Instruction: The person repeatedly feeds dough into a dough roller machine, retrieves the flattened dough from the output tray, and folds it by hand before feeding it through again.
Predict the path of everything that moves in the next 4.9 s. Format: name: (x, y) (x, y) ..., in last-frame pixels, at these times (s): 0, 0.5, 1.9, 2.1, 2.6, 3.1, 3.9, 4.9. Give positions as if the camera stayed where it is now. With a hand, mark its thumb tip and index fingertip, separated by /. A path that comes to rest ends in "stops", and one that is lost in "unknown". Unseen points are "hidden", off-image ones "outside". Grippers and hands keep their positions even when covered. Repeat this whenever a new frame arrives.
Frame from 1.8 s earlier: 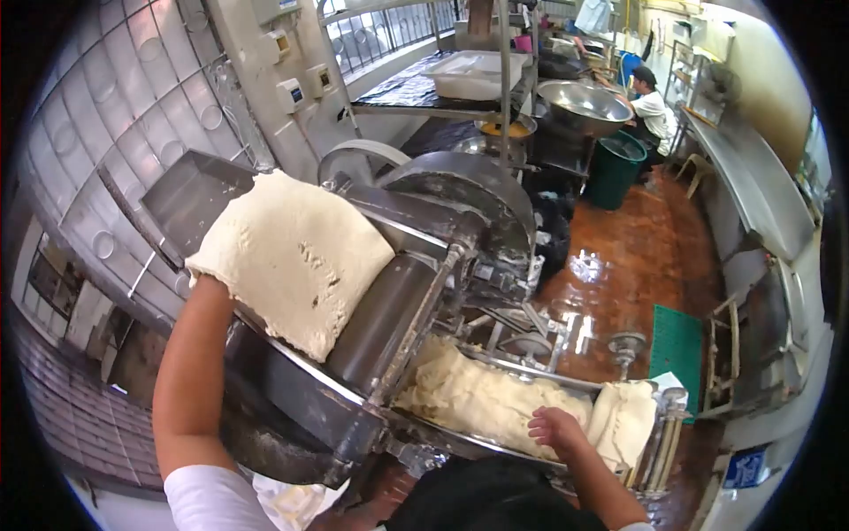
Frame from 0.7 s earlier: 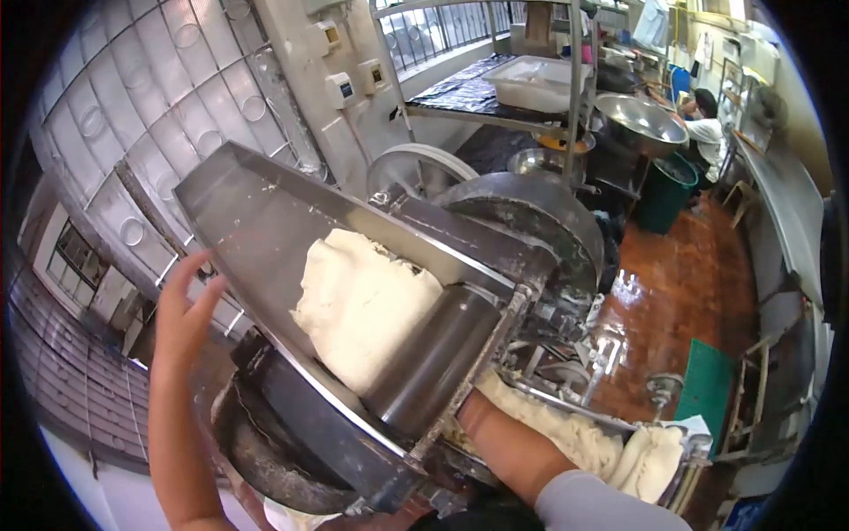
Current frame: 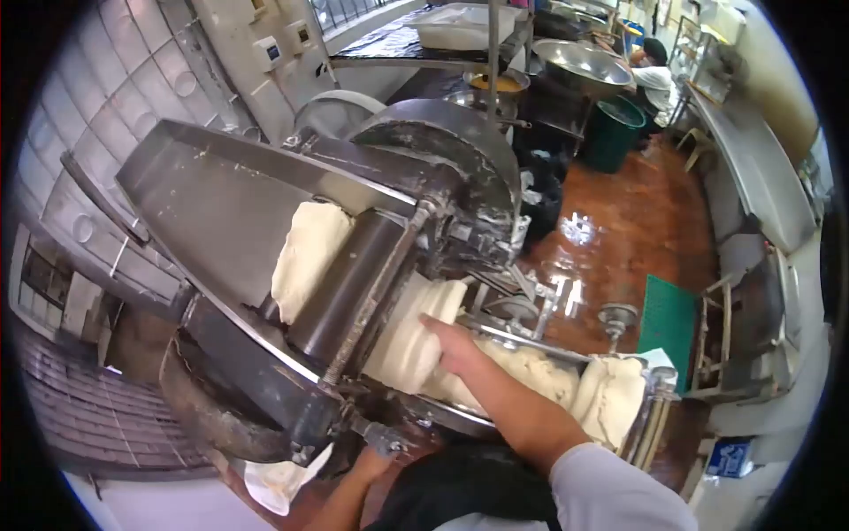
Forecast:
short flattened dough sheet: (414, 332) (458, 350) (317, 265) (335, 263) (322, 267) (330, 259) stops
long folded dough sheet: (608, 398) (608, 398) (608, 398) (608, 398) (608, 398) (608, 398) (618, 399) (570, 406)
left hand: (397, 444)/(397, 441) (416, 352)/(436, 345) (216, 182)/(219, 180) (234, 191)/(237, 191) (214, 185)/(226, 185) (200, 181)/(193, 155) (553, 427)/(547, 418) (567, 421)/(565, 395)
right hand: (422, 319)/(418, 319) (504, 353)/(495, 350) (416, 299)/(409, 304) (432, 288)/(416, 298) (432, 290)/(412, 294) (581, 361)/(581, 361) (625, 394)/(625, 390) (596, 408)/(599, 411)

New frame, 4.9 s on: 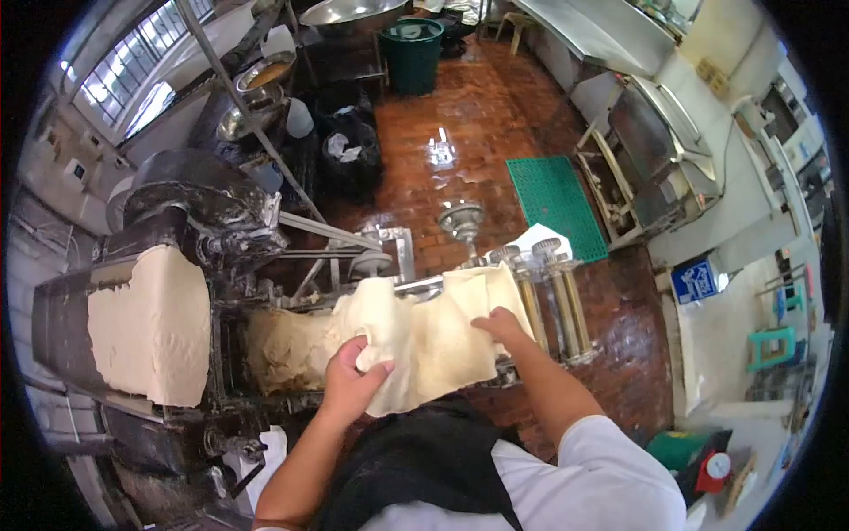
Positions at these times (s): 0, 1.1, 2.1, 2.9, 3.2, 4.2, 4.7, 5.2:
long folded dough sheet: (427, 339) (431, 332) (407, 307) (111, 331) (124, 346) (98, 352) (102, 358) (114, 345)
left hand: (390, 366)/(378, 340) (377, 346)/(354, 340) (318, 329)/(318, 307) unknown
right hand: (472, 322)/(484, 322) (450, 325)/(455, 319) (509, 295)/(501, 283) (106, 292)/(122, 268) (111, 315)/(125, 307) (153, 330)/(150, 335) (154, 334)/(154, 329) (209, 281)/(203, 273)

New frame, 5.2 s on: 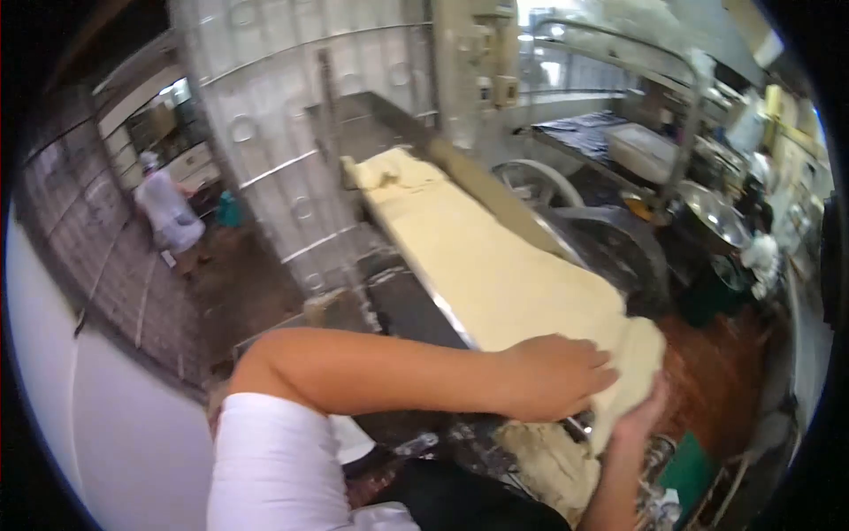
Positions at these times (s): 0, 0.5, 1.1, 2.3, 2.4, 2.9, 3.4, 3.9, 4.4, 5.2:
long folded dough sheet: (504, 279) (514, 294) (545, 271) (479, 231) (477, 236) (462, 247) (497, 251) (461, 255) (456, 271) (469, 271)
left hand: (578, 410)/(608, 374) (560, 457)/(597, 418) (534, 457)/(576, 440) (510, 233)/(509, 224) (496, 232)/(494, 223) (470, 212)/(467, 204) (481, 204)/(469, 201) (441, 180)/(422, 170) (396, 192)/(398, 187) (408, 204)/(392, 195)
right hand: (651, 372)/(634, 354) (581, 382)/(556, 366) (627, 266)/(613, 251) (510, 252)/(516, 224) (513, 264)/(520, 242) (627, 353)/(614, 349) (522, 344)/(500, 339) (514, 341)/(494, 336) (547, 379)/(538, 378) (602, 443)/(602, 440)

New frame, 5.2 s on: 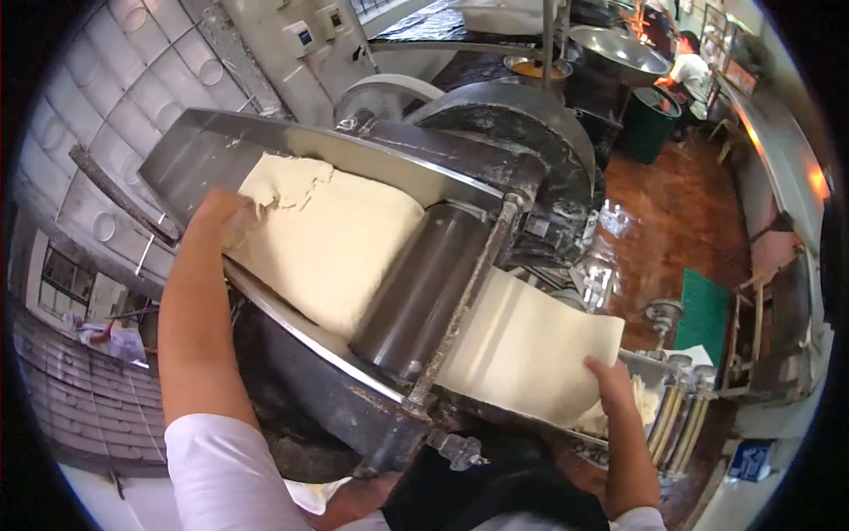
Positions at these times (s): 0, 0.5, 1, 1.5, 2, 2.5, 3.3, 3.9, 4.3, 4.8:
long folded dough sheet: (332, 246) (533, 350) (536, 363) (548, 363) (557, 360) (566, 368) (562, 379) (560, 378) (652, 386) (673, 418)
left hand: (251, 206)/(235, 205) (264, 206)/(261, 208) (322, 227)/(316, 207) (193, 255)/(187, 228) (352, 460)/(353, 460) (394, 462)/(390, 463) (511, 378)/(491, 366) (505, 372)/(495, 368) (620, 399)/(614, 384) (633, 452)/(638, 440)
right hand: (591, 358)/(591, 350) (629, 374)/(628, 371) (631, 369)/(647, 362) (442, 289)/(420, 302) (440, 271)/(409, 275) (527, 348)/(507, 344) (609, 391)/(625, 379) (610, 387)/(627, 375) (695, 396)/(700, 373) (690, 413)/(711, 403)

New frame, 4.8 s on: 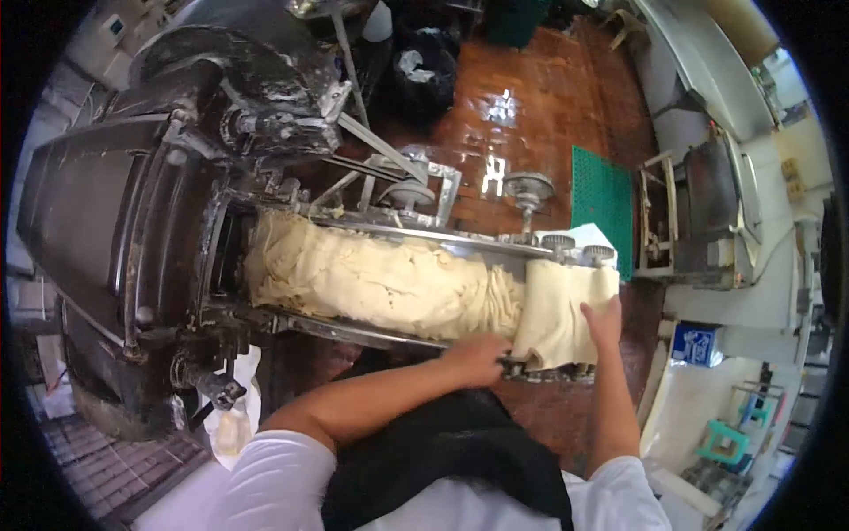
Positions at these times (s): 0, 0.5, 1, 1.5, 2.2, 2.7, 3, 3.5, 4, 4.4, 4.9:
clump of dough strips: (499, 300) (496, 289) (475, 300) (470, 285) (399, 291) (392, 281) (381, 282) (417, 289) (480, 294) (518, 294) (542, 274)
left hand: (499, 367)/(504, 349) (427, 322)/(426, 270) (417, 317)/(420, 276) (413, 302)/(410, 287) (391, 292)/(357, 275) (398, 298)/(373, 269) (379, 280)/(365, 266) (410, 285)/(410, 272) (475, 295)/(474, 277) (520, 321)/(513, 281) (540, 353)/(518, 272)
right hand: (584, 307)/(613, 293) (466, 315)/(487, 283) (470, 324)/(501, 276) (474, 310)/(492, 269) (417, 283)/(426, 272) (395, 281)/(425, 275) (365, 274)/(388, 266) (428, 256)/(416, 261) (502, 260)/(476, 257) (551, 279)/(528, 263) (595, 287)/(557, 249)

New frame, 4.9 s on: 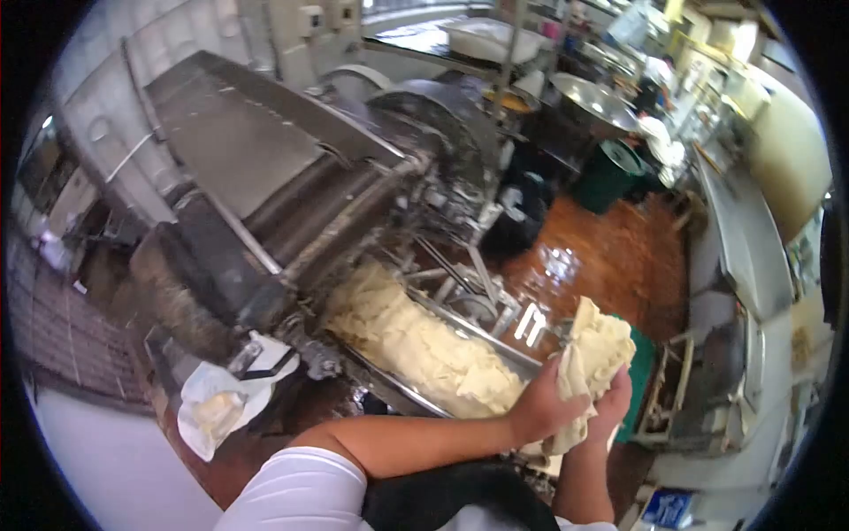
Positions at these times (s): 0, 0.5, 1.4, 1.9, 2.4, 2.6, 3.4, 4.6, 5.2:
clump of dough strips: (590, 361) (409, 182) (215, 117) (221, 127) (221, 120) stops
ragged dough piece: hidden hidden (491, 391) (491, 391) (491, 391) (491, 391) (493, 396) (543, 371) (521, 239)
left hand: (583, 399)/(581, 353) (366, 180)/(401, 146) (197, 102)/(194, 99) (220, 115)/(220, 103) (220, 129)/(219, 111) (209, 135)/(223, 111) (376, 433)/(370, 411) (487, 357)/(505, 369) (475, 242)/(495, 241)
right hand: (621, 365)/(605, 343) (451, 147)/(426, 136) (492, 181)/(493, 184) (469, 316)/(469, 316) (499, 369)/(503, 370) (516, 404)/(528, 405) (482, 393)/(483, 378) (569, 345)/(563, 334) (578, 256)/(552, 177)

